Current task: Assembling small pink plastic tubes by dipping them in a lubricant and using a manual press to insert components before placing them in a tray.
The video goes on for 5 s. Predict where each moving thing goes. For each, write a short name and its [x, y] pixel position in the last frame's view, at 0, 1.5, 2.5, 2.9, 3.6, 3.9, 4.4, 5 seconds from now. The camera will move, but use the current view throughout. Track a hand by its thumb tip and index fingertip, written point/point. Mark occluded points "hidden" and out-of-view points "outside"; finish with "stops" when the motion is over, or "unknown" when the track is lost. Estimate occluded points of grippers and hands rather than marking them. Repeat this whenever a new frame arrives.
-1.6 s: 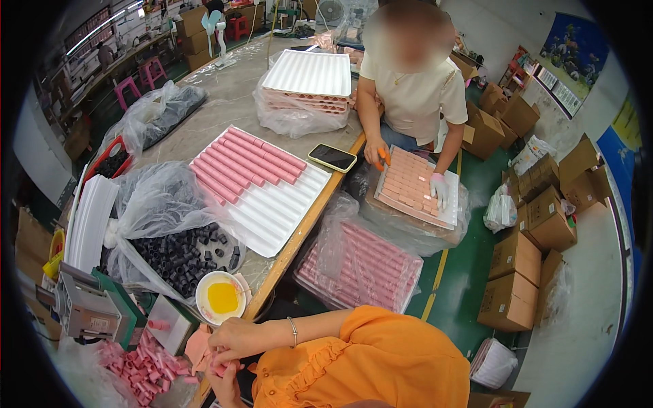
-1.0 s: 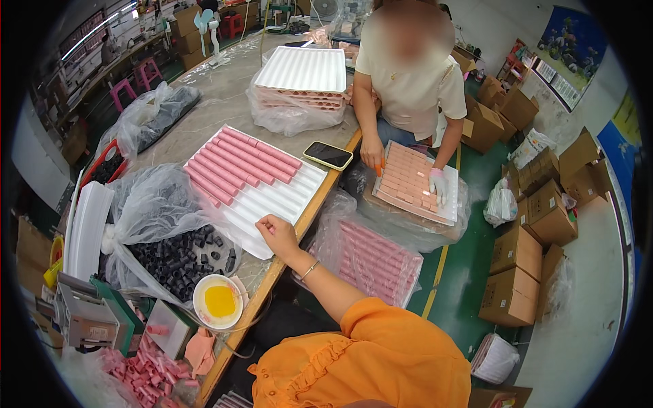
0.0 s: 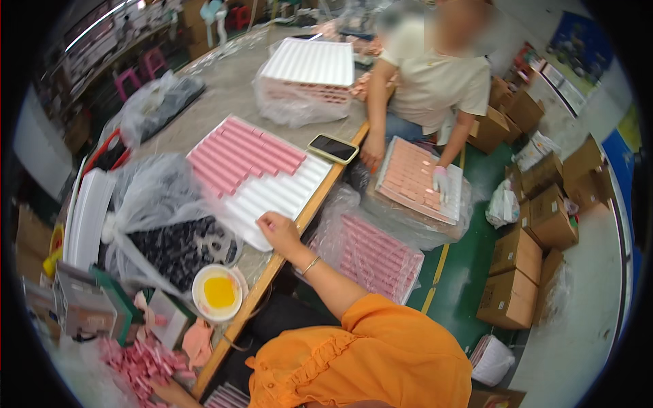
bunch of pink plastic tubes: hidden [191, 324] [199, 330] [191, 335] [190, 335] [166, 319] [174, 346] [204, 341]
black plastic insert: hidden hidden [199, 305] [192, 313] [201, 321] hidden hidden hidden
short pink plastic cap: hidden hidden hidden [213, 309] [205, 319] [170, 304] hidden hidden
left hand: [163, 375]/[148, 378] [201, 316]/[190, 311] [190, 323]/[193, 318] [185, 326]/[185, 321] [200, 330]/[186, 328] [174, 317]/[157, 315] [184, 347]/[171, 347] [218, 334]/[198, 333]
right hand: [257, 222]/[260, 223] [202, 226]/[205, 222] [208, 306]/[204, 303] [211, 316]/[191, 300] [209, 332]/[193, 319] [174, 316]/[173, 306] [176, 320]/[167, 299] [205, 327]/[214, 318]

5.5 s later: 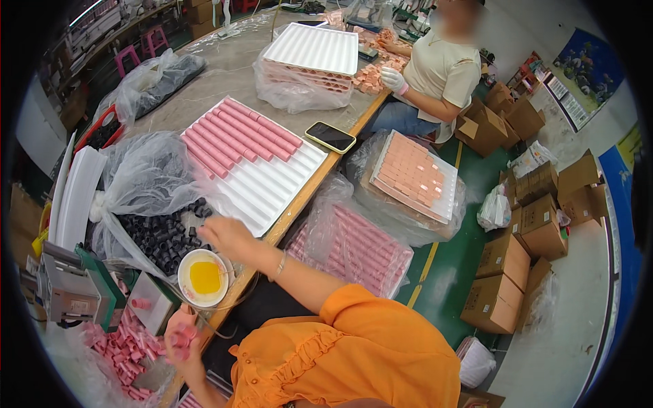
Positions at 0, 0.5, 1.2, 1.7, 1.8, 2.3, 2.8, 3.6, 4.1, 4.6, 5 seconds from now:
bunch of pink plastic tubes: [182, 340] outside outside hidden hidden hidden hidden hidden hidden hidden hidden
black plastic insert: hidden hidden [219, 195] [218, 198] [218, 198] [217, 200] [226, 222] [201, 282] [190, 297] stops
bunch of pink plastic tubes: hidden hidden hidden hidden hidden hidden hidden [138, 350] [187, 305] [196, 307] [194, 305]
left hand: [197, 340]/[181, 331] outside outside outside outside outside [110, 327]/[100, 325] [135, 354]/[143, 349] [177, 308]/[188, 303] [202, 308]/[191, 302] [201, 305]/[190, 298]
right hand: [201, 233]/[207, 235] [219, 202]/[215, 195] [216, 203]/[210, 195] [222, 208]/[212, 208] [214, 222]/[207, 222] [215, 209]/[217, 202] [227, 225]/[229, 221] [208, 284]/[204, 281] [197, 297]/[194, 295] [195, 293]/[194, 294] [216, 244]/[214, 225]

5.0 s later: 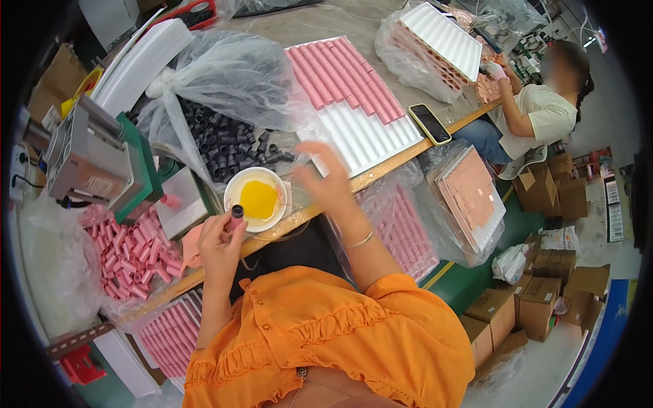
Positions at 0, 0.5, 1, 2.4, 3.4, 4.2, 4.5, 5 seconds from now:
bunch of pink plastic tubes: [234, 222] [236, 223] [230, 215] [217, 241] [162, 276] [234, 223] [232, 223] [218, 223]
short pink plastic cap: hidden [385, 117] [300, 162] [216, 234] hidden hidden hidden hidden
black plastic insert: hidden hidden hidden hidden [302, 147] [247, 206] [250, 208] [236, 204]
short pink plastic cap: hidden hidden [370, 114] [370, 114] [370, 114] [370, 114] [370, 114] [323, 145]
left hand: [241, 226]/[233, 214] [242, 226]/[239, 214] [232, 223]/[224, 210] [217, 251]/[208, 223] [173, 271]/[163, 271] [246, 228]/[238, 214] [245, 225]/[238, 211] [233, 224]/[223, 212]
right hand: [294, 170]/[302, 151] [375, 120]/[388, 113] [299, 169]/[298, 157] [215, 246]/[210, 234] [301, 152]/[299, 144] [254, 216]/[255, 208] [316, 145]/[324, 133] [321, 143]/[327, 137]

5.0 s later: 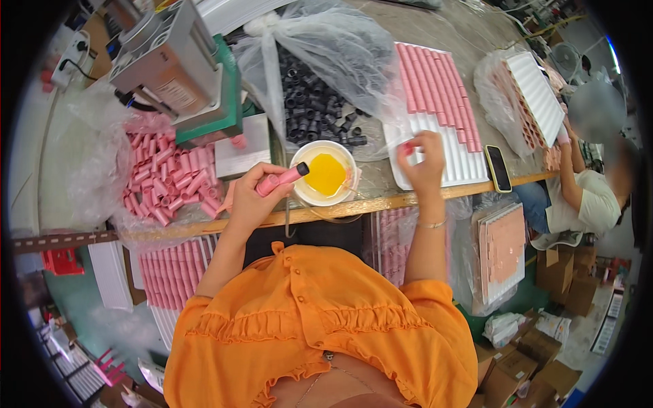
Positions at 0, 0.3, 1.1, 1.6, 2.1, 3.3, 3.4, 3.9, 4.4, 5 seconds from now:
bunch of pink plastic tubes: [276, 181] [260, 189] [210, 164] [237, 201] [277, 199] [154, 208] [176, 200] [276, 188] [273, 182] [267, 181]
black plastic insert: [302, 169] [284, 180] hidden hidden hidden hidden hidden hidden hidden hidden
short pink plastic cap: [407, 149] [295, 179] hidden hidden hidden hidden hidden hidden hidden hidden
black plastic insert: hidden hidden hidden hidden hidden [321, 159] [314, 171] [293, 178] [295, 170] [290, 169]
left hand: [291, 187]/[286, 172] [271, 195]/[268, 183] [223, 163]/[208, 163] [248, 202]/[243, 194] [289, 196]/[274, 197] [170, 199]/[157, 195] [191, 195]/[177, 190] [287, 190]/[277, 175] [289, 185]/[277, 170] [282, 184]/[267, 169]
right hand: [404, 146]/[413, 142] [295, 187]/[297, 174] [242, 148]/[243, 134] [257, 190]/[257, 175] [284, 188]/[297, 187] [332, 164]/[330, 159] [324, 173]/[319, 171] [300, 187]/[303, 181] [419, 110]/[428, 110] [418, 126]/[424, 125]

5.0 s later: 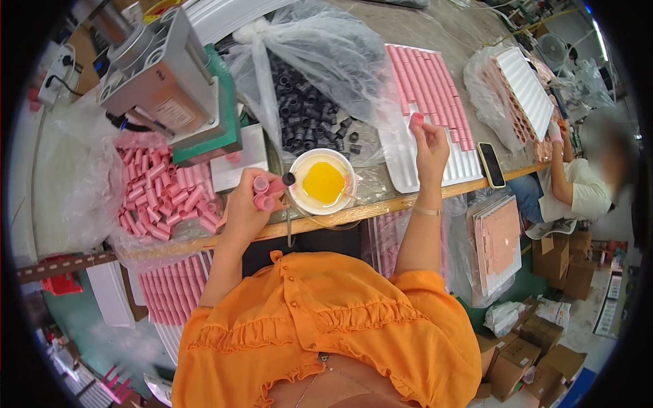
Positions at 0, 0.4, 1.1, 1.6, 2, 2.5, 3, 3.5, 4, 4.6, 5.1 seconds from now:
bunch of pink plastic tubes: [266, 193] [225, 195] [163, 288] [210, 254] [243, 215] [235, 227] [246, 207] [234, 179] [230, 169] [228, 179] [294, 216]
black plastic insert: [289, 180] [245, 174] [166, 268] [225, 238] [264, 200] [256, 214] [260, 196] [247, 164] [243, 155] [240, 160] [311, 201]
left hand: [282, 195]/[266, 181] [245, 195]/[227, 185] [175, 280]/[159, 281] [224, 252]/[207, 244] [258, 217]/[242, 205] [258, 230]/[243, 216] [268, 218]/[265, 195] [252, 183]/[258, 165] [250, 177]/[254, 157] [248, 182]/[253, 163] [313, 222]/[309, 206]
right hand: [414, 128]/[419, 127] [330, 180]/[331, 173] [273, 288]/[272, 282] [371, 150]/[373, 144] [366, 154]/[370, 142] [453, 175]/[453, 175] [483, 304]/[472, 306] [382, 309]/[375, 312] [330, 308]/[326, 312] [338, 301]/[334, 307] [352, 306]/[348, 310]

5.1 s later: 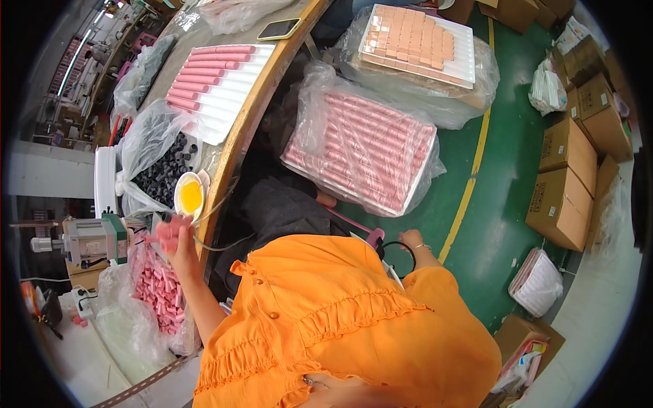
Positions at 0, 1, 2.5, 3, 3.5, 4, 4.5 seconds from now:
bunch of pink plastic tubes: [168, 234] [270, 72] [239, 66] [230, 65] [258, 80] [282, 73] [199, 199]
black plastic insert: [166, 217] [288, 66] [248, 56] [238, 54] [274, 74] [296, 61] [201, 187]
short pink plastic cap: hidden hidden hidden hidden [439, 242] [343, 69] [203, 178]
left hand: [183, 224]/[173, 220] [277, 77]/[277, 68] [248, 72]/[246, 62] [239, 69]/[239, 61] [268, 82]/[267, 71] [283, 79]/[287, 66] [202, 205]/[194, 196]
right hand: [399, 235]/[400, 241] [415, 184]/[418, 185] [397, 226]/[395, 226] [400, 234]/[399, 237] [439, 236]/[439, 239] [347, 75]/[349, 64] [211, 182]/[196, 177]

